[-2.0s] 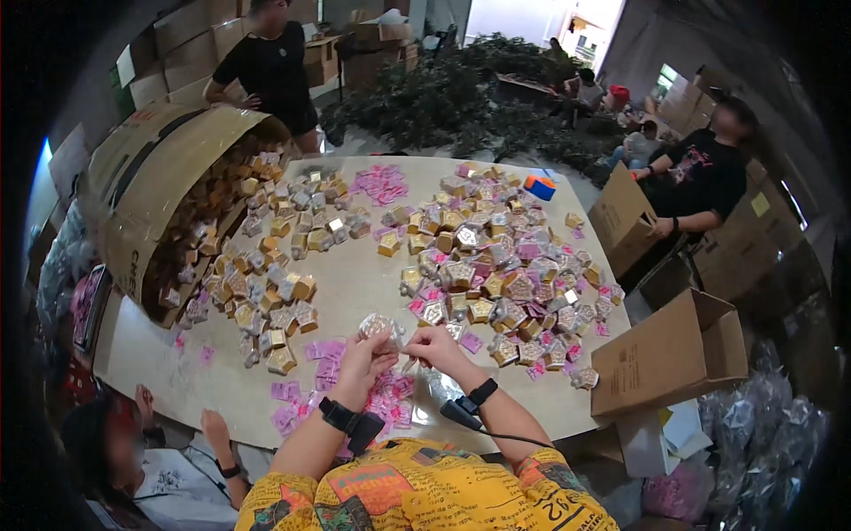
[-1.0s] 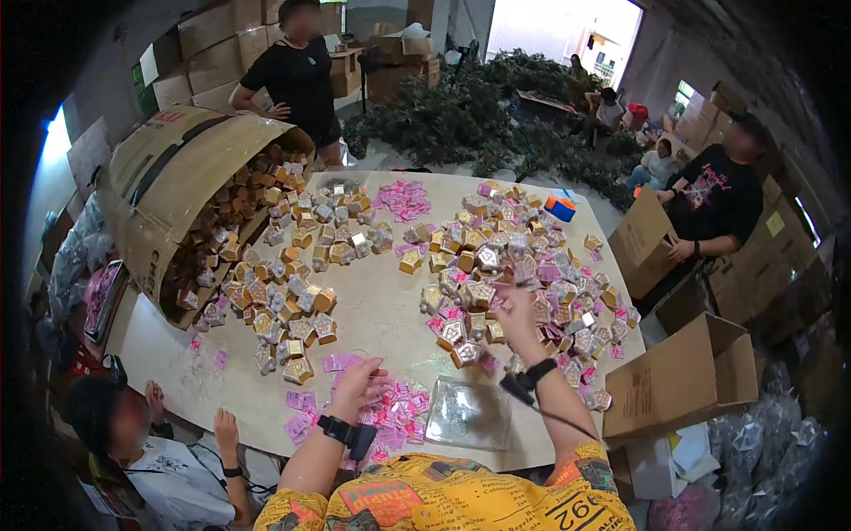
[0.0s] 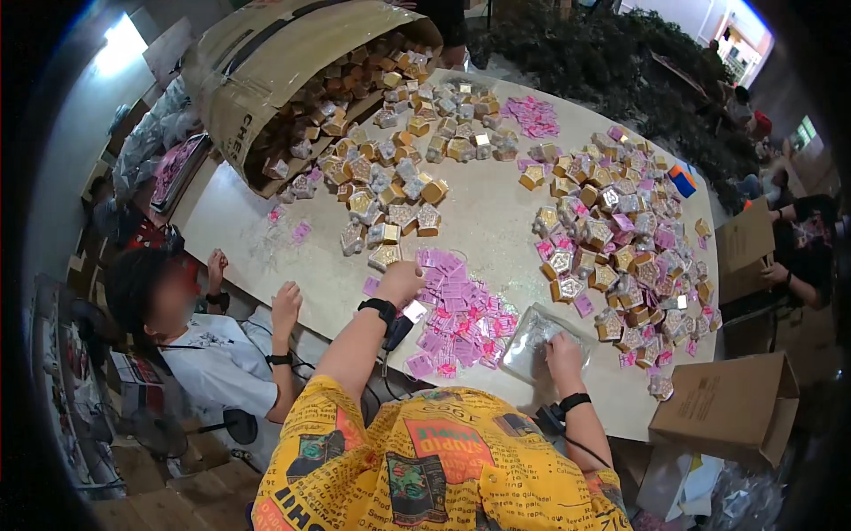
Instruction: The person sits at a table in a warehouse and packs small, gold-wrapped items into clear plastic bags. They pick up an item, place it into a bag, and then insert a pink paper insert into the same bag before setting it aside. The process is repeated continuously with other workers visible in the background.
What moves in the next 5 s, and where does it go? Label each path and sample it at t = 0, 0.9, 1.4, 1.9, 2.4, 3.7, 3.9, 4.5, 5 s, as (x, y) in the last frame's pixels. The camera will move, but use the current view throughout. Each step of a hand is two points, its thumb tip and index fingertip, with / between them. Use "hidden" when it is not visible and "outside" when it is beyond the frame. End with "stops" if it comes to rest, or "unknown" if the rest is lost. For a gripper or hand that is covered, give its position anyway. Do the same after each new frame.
pink paper tag: hidden hidden hidden hidden (451, 299) (475, 300) (480, 298) (489, 283) (490, 281)
left hand: (422, 283)/(416, 275) (431, 285)/(420, 278) (423, 375)/(428, 345) (426, 320)/(421, 293) (445, 303)/(455, 295) (463, 280)/(466, 289) (470, 267)/(474, 276) (479, 291)/(480, 292) (462, 287)/(458, 282)
right hand: (548, 346)/(552, 346) (566, 333)/(561, 338) (555, 335)/(551, 337) (528, 307)/(525, 311) (463, 298)/(461, 300) (489, 297)/(486, 296) (497, 289)/(495, 287) (499, 295)/(497, 293) (514, 274)/(515, 278)

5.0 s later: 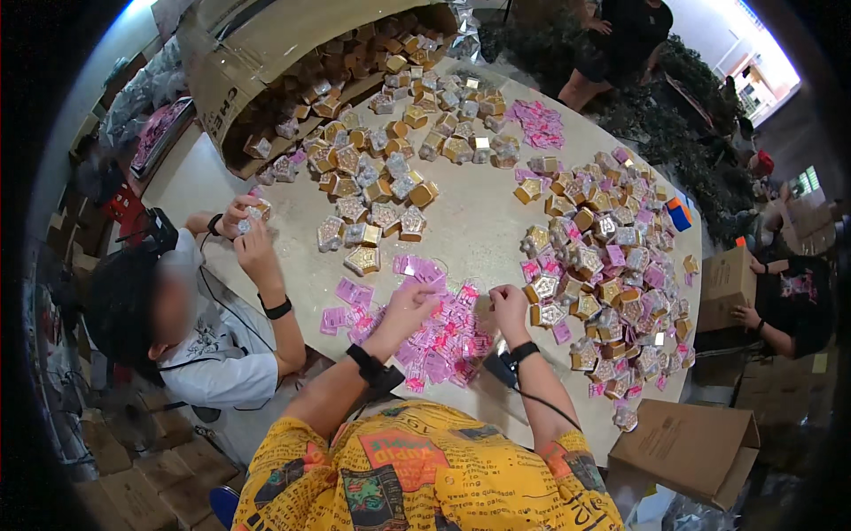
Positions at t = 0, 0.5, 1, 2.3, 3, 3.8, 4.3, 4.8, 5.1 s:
gold house-shaped ornament: (412, 223) (412, 223) (412, 223) (412, 223) (412, 223) (471, 240) (482, 283) (482, 290) (480, 292)
pink paper tag: (468, 295) (468, 297) hidden (494, 355) (499, 311) (524, 271) (518, 278) hidden hidden
left hand: (439, 303)/(435, 296) (411, 312)/(411, 308) (468, 280)/(469, 268) (488, 342)/(486, 342) (460, 283)/(451, 278) (461, 245)/(459, 225) (485, 299)/(486, 256) (475, 304)/(480, 267) (476, 306)/(483, 269)
right hand: (494, 291)/(494, 294) (482, 279)/(482, 281) (494, 279)/(492, 280) (497, 344)/(495, 347) (493, 330)/(492, 326) (526, 285)/(524, 281) (522, 291)/(524, 285) (515, 300)/(519, 305) (516, 301)/(519, 306)

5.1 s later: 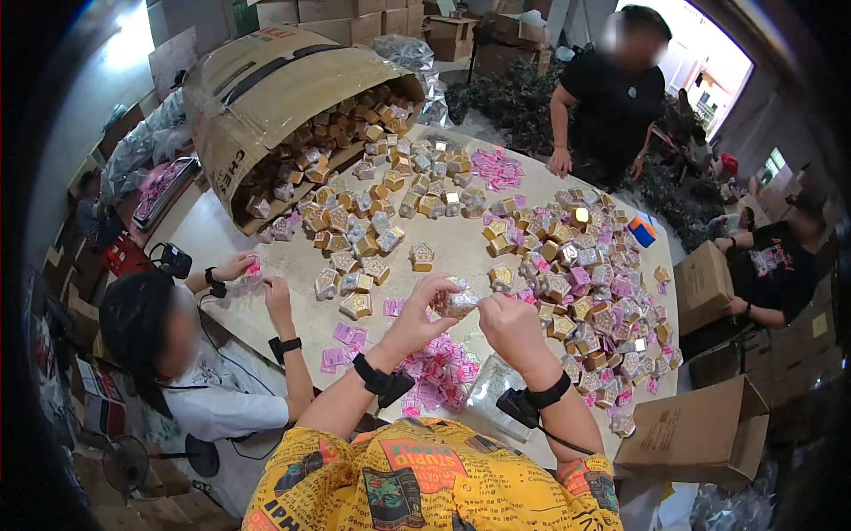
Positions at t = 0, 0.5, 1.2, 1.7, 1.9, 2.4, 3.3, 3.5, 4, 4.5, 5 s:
gold house-shaped ornament: (453, 300) (456, 302) (457, 308) (459, 317) stops
left hand: (455, 323)/(457, 289) (458, 322)/(460, 289) (458, 323)/(462, 291) (456, 325)/(461, 302) (457, 325)/(461, 299) (455, 322)/(464, 311) (462, 338)/(467, 308) (464, 335)/(466, 308) stops
right hand: (487, 311)/(490, 315) (490, 311)/(492, 313) (494, 319)/(494, 316) (493, 329)/(493, 324) (492, 330)/(493, 326) (491, 332)/(493, 330) (492, 338)/(491, 336) (490, 337)/(491, 336) stops

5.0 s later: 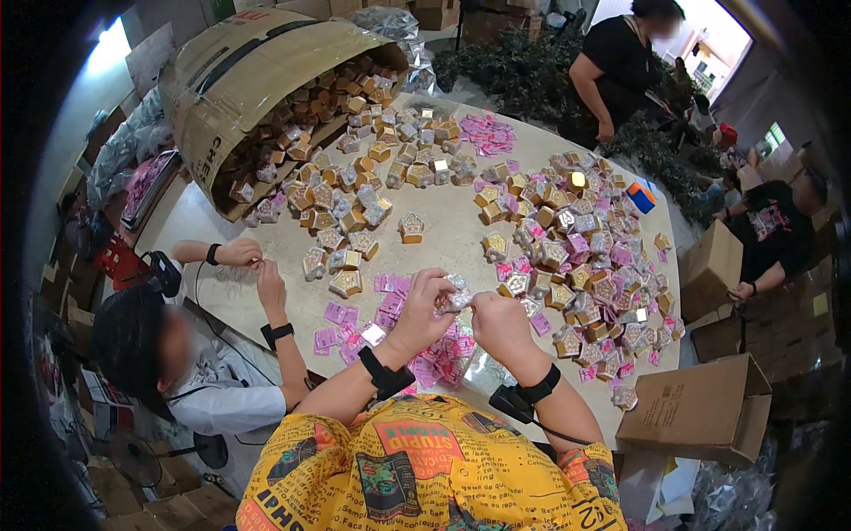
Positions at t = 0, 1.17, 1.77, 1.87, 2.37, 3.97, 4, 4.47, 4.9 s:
gold house-shaped ornament: (452, 296) (448, 307) (443, 313) (443, 314) (443, 310) (441, 316) (442, 316) (442, 323) (445, 328)
left hand: (452, 312)/(452, 288) (446, 293)/(448, 295) (442, 292)/(447, 300) (443, 293)/(446, 301) (444, 296)/(446, 292) (441, 294)/(446, 302) (441, 293)/(446, 301) (444, 301)/(444, 311) (445, 304)/(452, 315)

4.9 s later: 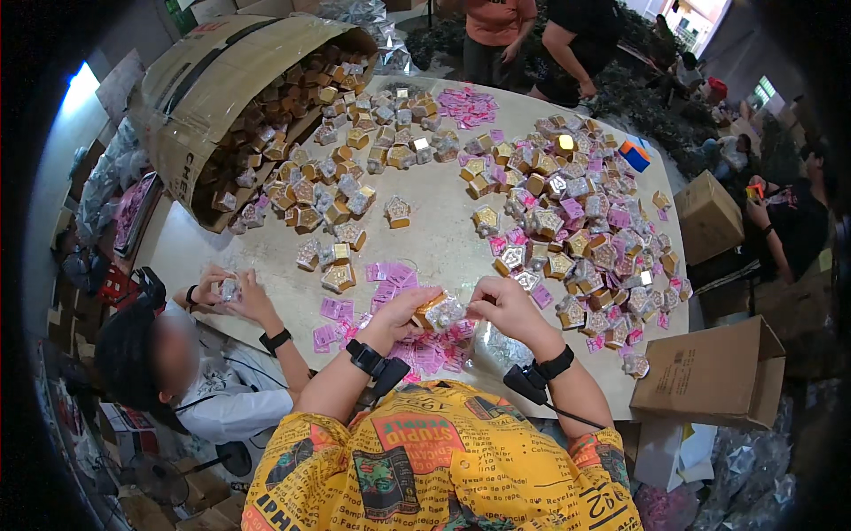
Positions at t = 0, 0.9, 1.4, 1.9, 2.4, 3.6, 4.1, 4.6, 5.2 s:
gold house-shaped ornament: (439, 313) (440, 321) (439, 321) (443, 326) (452, 329) hidden hidden hidden hidden
left hand: (437, 288)/(447, 298) (442, 301)/(442, 311) (438, 300)/(441, 311) (447, 303)/(450, 312) (455, 310)/(456, 322) (413, 307)/(404, 288) (407, 292)/(402, 296) (426, 290)/(426, 295) (462, 310)/(461, 312)
right hand: (474, 305)/(478, 306) (469, 327)/(473, 326) (467, 323)/(470, 324) (471, 327)/(474, 327) (475, 332)/(477, 332) (499, 349)/(503, 340) (502, 356)/(502, 352) (504, 346)/(506, 344) (517, 335)/(513, 336)

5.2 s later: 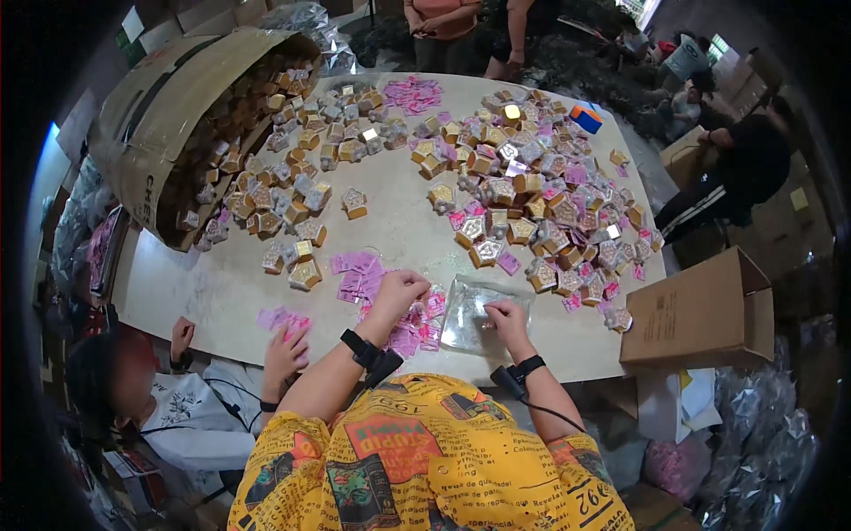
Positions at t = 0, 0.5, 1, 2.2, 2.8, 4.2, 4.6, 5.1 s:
gold house-shaped ornament: (354, 203) (354, 203) (354, 203) (354, 203) (354, 203) hidden (359, 201) (380, 203)
left hand: (427, 286)/(427, 289) (447, 290)/(444, 295) (450, 284)/(449, 290) (432, 278)/(430, 273) (424, 297)/(424, 290) (378, 211)/(361, 195) (371, 210)/(353, 197) (389, 219)/(384, 192)
right hand: (489, 304)/(486, 307) (494, 311)/(492, 315) (484, 288)/(479, 290) (453, 271)/(447, 271) (441, 288)/(438, 293) (444, 268)/(442, 262) (450, 260)/(450, 256) (431, 210)/(430, 205)

